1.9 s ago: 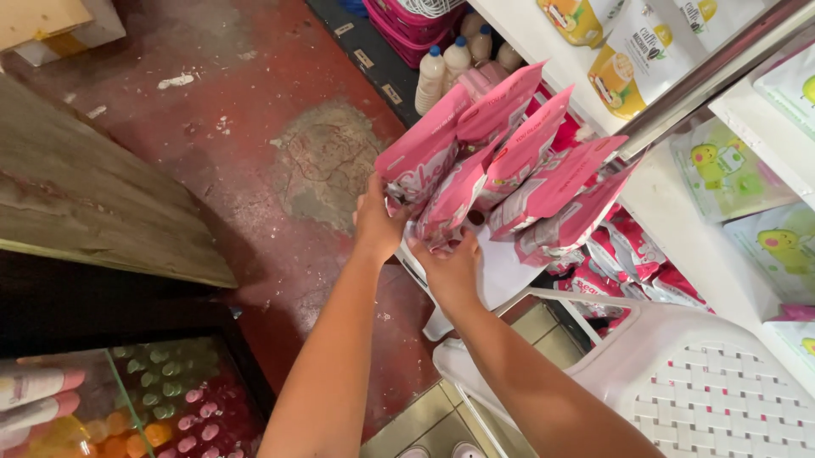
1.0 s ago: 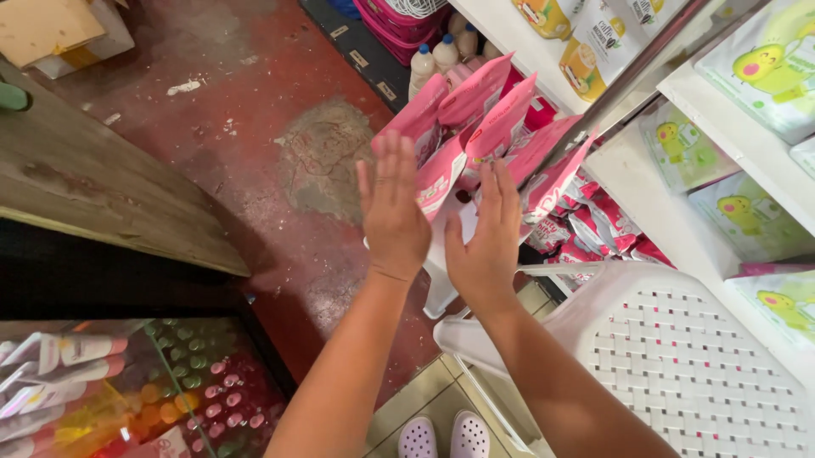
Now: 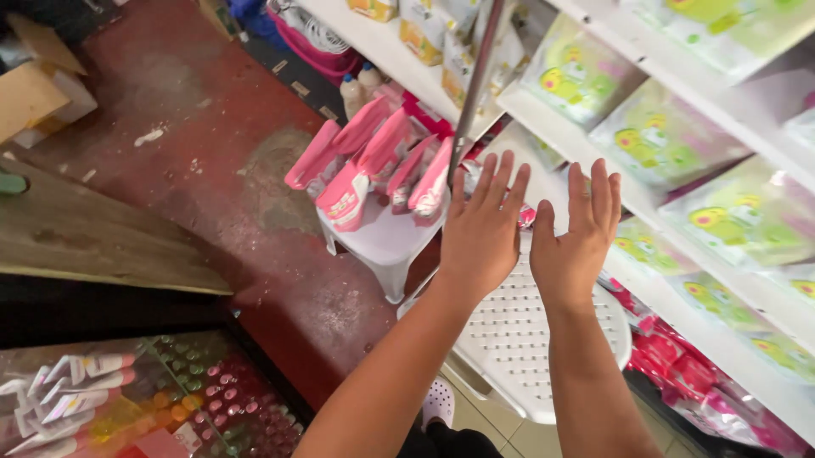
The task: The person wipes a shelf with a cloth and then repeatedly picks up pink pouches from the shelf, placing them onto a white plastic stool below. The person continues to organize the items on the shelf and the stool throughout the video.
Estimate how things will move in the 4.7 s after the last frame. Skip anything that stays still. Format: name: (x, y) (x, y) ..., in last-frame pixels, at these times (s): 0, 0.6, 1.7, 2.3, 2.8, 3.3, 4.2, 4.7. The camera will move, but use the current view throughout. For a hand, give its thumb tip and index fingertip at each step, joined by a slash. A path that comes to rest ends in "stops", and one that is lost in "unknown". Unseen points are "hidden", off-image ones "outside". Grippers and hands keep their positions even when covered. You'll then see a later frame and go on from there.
left hand: (511, 214)/(522, 165) (661, 153)/(661, 86) (741, 69)/outside outside unknown
right hand: (547, 206)/(574, 166) (672, 175)/(728, 127) (719, 105)/outside outside unknown

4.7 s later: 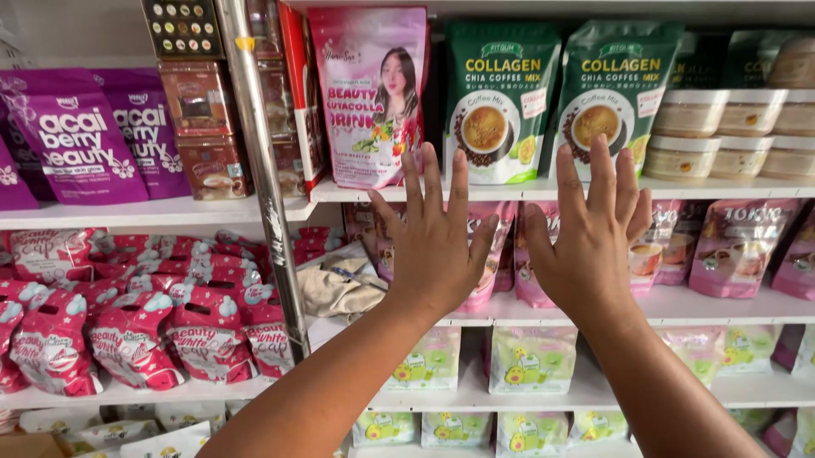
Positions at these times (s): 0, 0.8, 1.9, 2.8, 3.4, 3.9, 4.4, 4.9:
left hand: (494, 221)/(457, 154) (533, 107)/(496, 14) (482, 14)/outside outside outside outside outside outside
right hand: (530, 213)/(563, 153) (570, 125)/(613, 42) outside outside outside outside outside outside

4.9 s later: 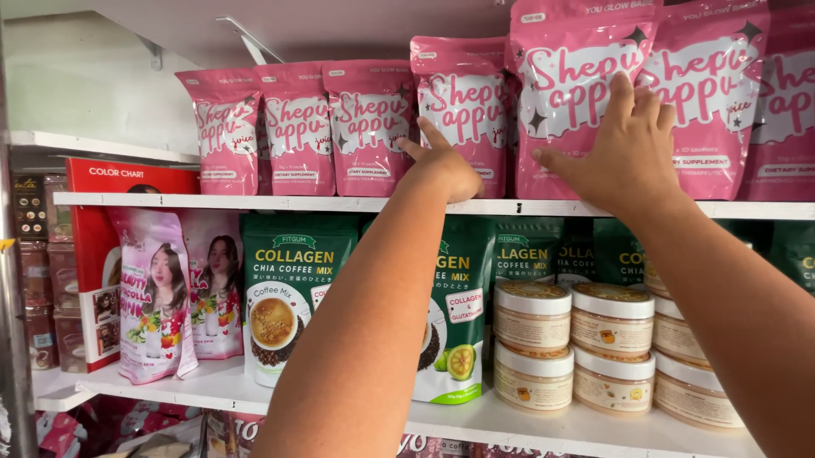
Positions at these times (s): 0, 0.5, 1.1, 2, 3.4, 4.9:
pink Shepu Appu pouch: (463, 112) (464, 109) (472, 104) (433, 96) (257, 173) (77, 412)
pink Shepu Appu pouch: (579, 95) (567, 93) (557, 93) (562, 86) (375, 190) (189, 401)
left hand: (474, 188)/(423, 123) (461, 184)/(429, 135) (474, 172)/(409, 126) (452, 149)/(404, 143) (254, 259)/(247, 244) (60, 439)/(130, 386)
right hand: (541, 160)/(630, 71) (527, 156)/(619, 69) (521, 148)/(617, 65) (526, 151)/(626, 65) (353, 259)/(414, 181) (182, 435)/(204, 387)

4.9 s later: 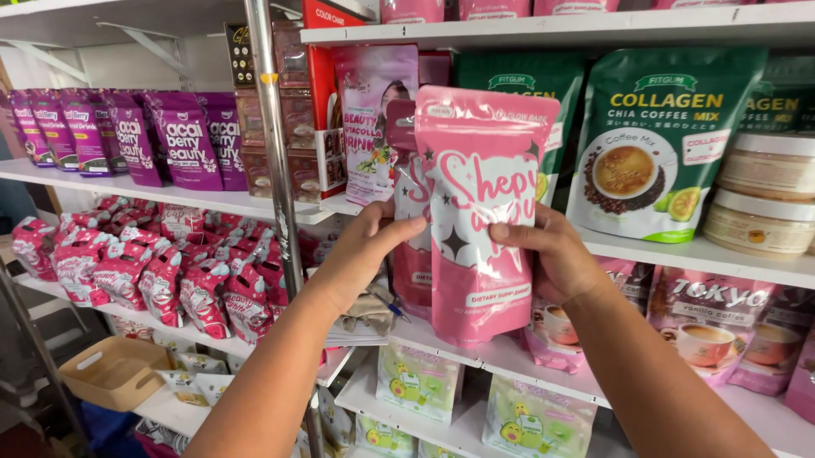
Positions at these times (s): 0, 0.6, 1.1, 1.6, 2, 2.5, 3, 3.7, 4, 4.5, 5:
pink Shepu Appu pouch: (409, 210) (334, 224) (306, 259) (360, 252) (347, 294) (312, 323) (331, 408) outside outside outside outside
pink Shepu Appu pouch: (481, 214) (388, 256) (347, 281) (346, 330) (352, 381) (329, 413) outside outside outside outside outside
left hand: (416, 222)/(415, 204) (373, 230)/(340, 194) (337, 239)/(334, 225) (326, 282)/(320, 276) (307, 328)/(297, 327) (295, 368)/(274, 349) outside/(273, 435) outside outside outside outside
right hand: (498, 233)/(483, 207) (406, 290)/(418, 251) (373, 326)/(398, 268) (396, 324)/(401, 261) (377, 387)/(359, 311) (348, 407)/(334, 329) outside/(332, 401) outside outside outside outside

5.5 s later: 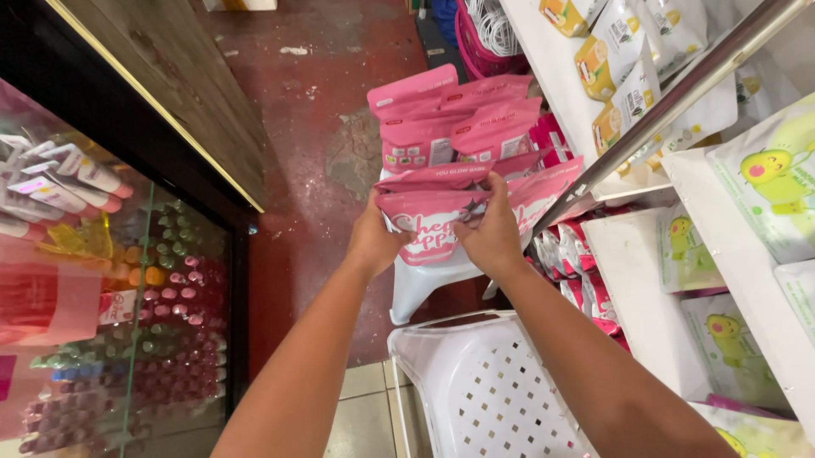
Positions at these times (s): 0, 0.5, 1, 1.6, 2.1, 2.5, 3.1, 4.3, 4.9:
pink Shepu Appu pouch: (433, 182) (430, 180) (433, 199) stops
pink Shepu Appu pouch: (430, 226) (426, 220) (419, 227) (411, 241) (417, 269) stops
left hand: (415, 236)/(388, 183) (417, 232)/(369, 176) (427, 243)/(399, 217) (420, 254)/(358, 214) (436, 235)/(392, 171) (485, 232)/(450, 168) (578, 392)/(475, 220) unknown
right hand: (453, 223)/(486, 172) (454, 206)/(488, 151) (457, 204)/(457, 198) (456, 224)/(447, 182) (463, 228)/(469, 183) (501, 249)/(528, 198) (559, 380)/(651, 244) unknown

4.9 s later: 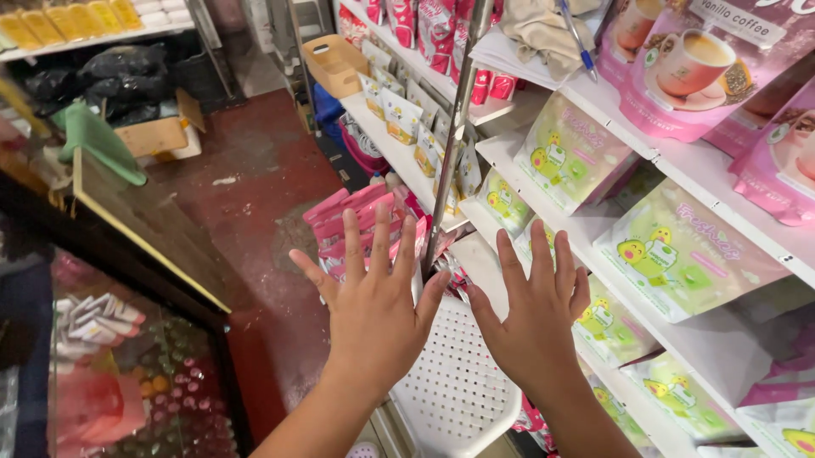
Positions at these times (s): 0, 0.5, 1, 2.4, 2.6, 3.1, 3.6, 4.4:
left hand: (443, 275)/(406, 220) (444, 241)/(431, 171) (587, 299)/(593, 200) outside unknown
right hand: (470, 294)/(501, 237) (474, 261)/(529, 213) (614, 308)/(726, 266) unknown

